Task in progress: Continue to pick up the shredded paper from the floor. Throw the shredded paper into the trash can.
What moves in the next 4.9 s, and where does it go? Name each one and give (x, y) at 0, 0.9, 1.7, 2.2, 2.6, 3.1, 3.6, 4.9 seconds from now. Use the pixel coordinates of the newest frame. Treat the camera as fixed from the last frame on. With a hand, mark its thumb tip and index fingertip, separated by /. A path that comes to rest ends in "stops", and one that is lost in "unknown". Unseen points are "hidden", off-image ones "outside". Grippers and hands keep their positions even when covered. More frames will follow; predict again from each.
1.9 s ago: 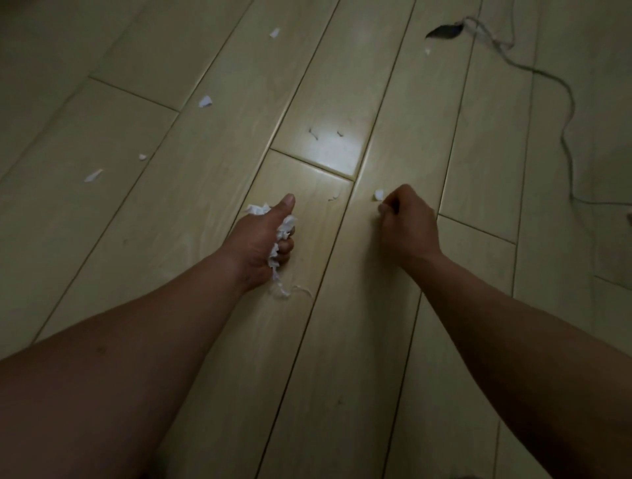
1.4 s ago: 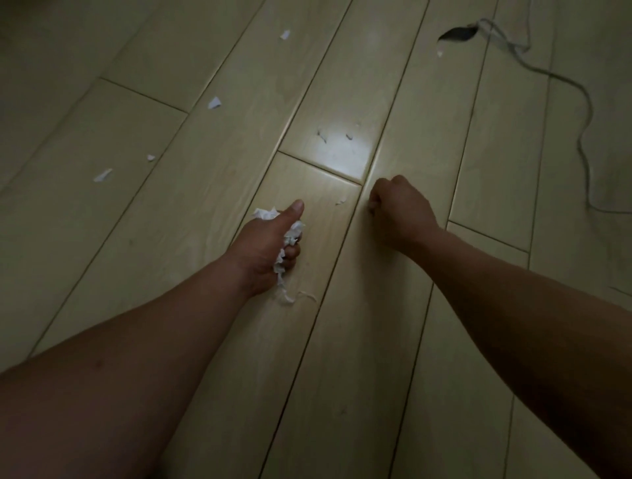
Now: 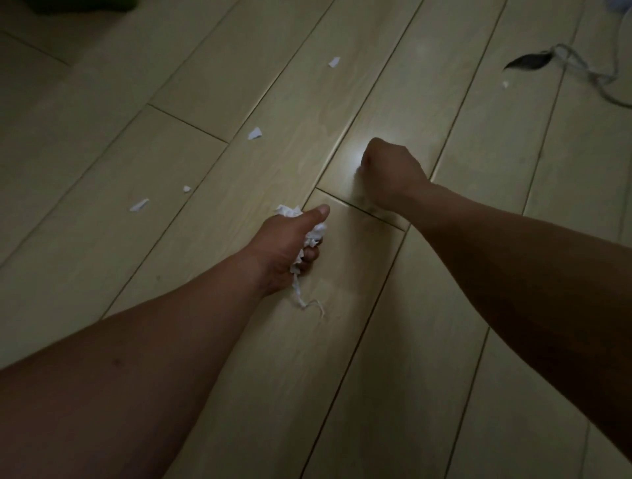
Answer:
wad of shredded white paper: (309, 237) (309, 268) (203, 229) (199, 226) (164, 261) (169, 257) (168, 259) (312, 224)
left hand: (328, 210)/(310, 229) (315, 220)/(340, 232) (208, 189)/(205, 216) (205, 189)/(204, 216) (159, 228)/(167, 254) (160, 232)/(170, 249) (168, 236)/(173, 255) (324, 171)/(342, 187)
right hand: (369, 163)/(370, 161) (312, 245)/(311, 249) (256, 169)/(267, 144) (234, 151)/(237, 150) (183, 190)/(189, 178) (131, 204)/(128, 188) (185, 199)/(185, 206) (316, 187)/(317, 195)

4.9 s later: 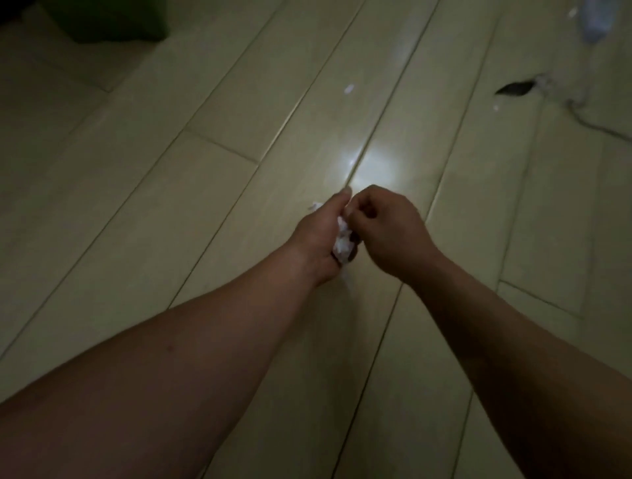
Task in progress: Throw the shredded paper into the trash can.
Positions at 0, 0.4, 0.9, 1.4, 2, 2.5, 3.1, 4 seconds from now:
wad of shredded white paper: (342, 240) (380, 166) (381, 111) (405, 111) (368, 128) (330, 127) (332, 135) (325, 117)
dark leaf: (515, 89) (515, 89) (515, 89) (515, 89) (501, 93) (379, 89) (338, 111) (320, 101)
left hand: (352, 196)/(367, 209) (372, 99)/(418, 109) (387, 66)/(396, 93) (416, 83)/(411, 94) (380, 102)/(374, 115) (338, 101)/(333, 111) (332, 105)/(334, 118) (318, 79)/(322, 90)
right hand: (349, 211)/(349, 217) (379, 118)/(381, 126) (403, 94)/(410, 97) (490, 119)/(497, 116) (511, 90)/(511, 89) (390, 79)/(386, 83) (349, 99)/(350, 107) (379, 188)/(369, 171)

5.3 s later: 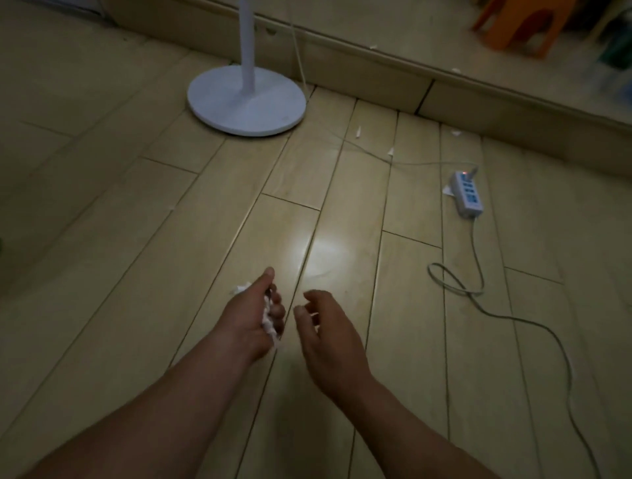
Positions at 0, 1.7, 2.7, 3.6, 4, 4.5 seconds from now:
wad of shredded white paper: (267, 314) (349, 180) (380, 139) (358, 126) (314, 157) (261, 156)
dark leaf: (270, 293) (357, 173) (386, 129) (366, 118) (322, 146) (269, 146)
curled white paper scrap: (455, 132) (455, 132) (455, 132) (394, 141) hidden hidden
pointed white paper scrap: (391, 152) (391, 152) (391, 152) (391, 152) (376, 145) hidden
left hand: (276, 270)/(272, 289) (358, 185)/(348, 190) (387, 138)/(381, 142) (367, 125)/(360, 132) (325, 155)/(322, 166) (274, 152)/(275, 157)
right hand: (296, 308)/(301, 293) (371, 223)/(374, 226) (458, 130)/(452, 130) (391, 147)/(389, 143) (378, 143)/(381, 144) (355, 137)/(358, 136)

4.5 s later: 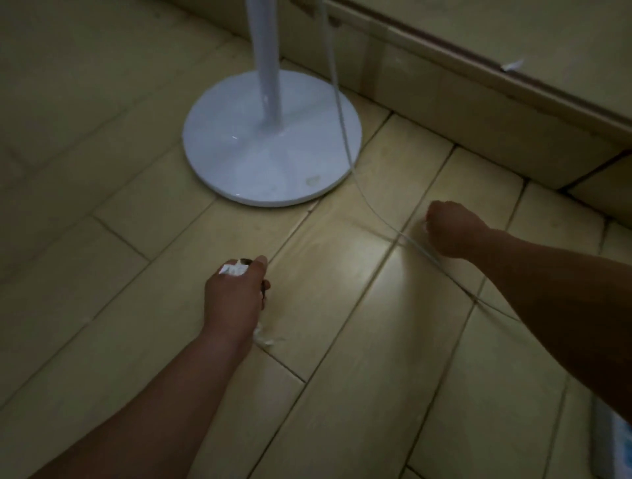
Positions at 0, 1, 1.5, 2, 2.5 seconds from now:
wad of shredded white paper: (235, 269) outside outside hidden hidden
dark leaf: (246, 262) outside outside hidden hidden
long white paper strip: (426, 226) (76, 319) outside hidden hidden
left hand: (263, 261)/(258, 274) outside outside unknown
right hand: (430, 227)/(436, 224) (84, 316)/(83, 319) outside unknown

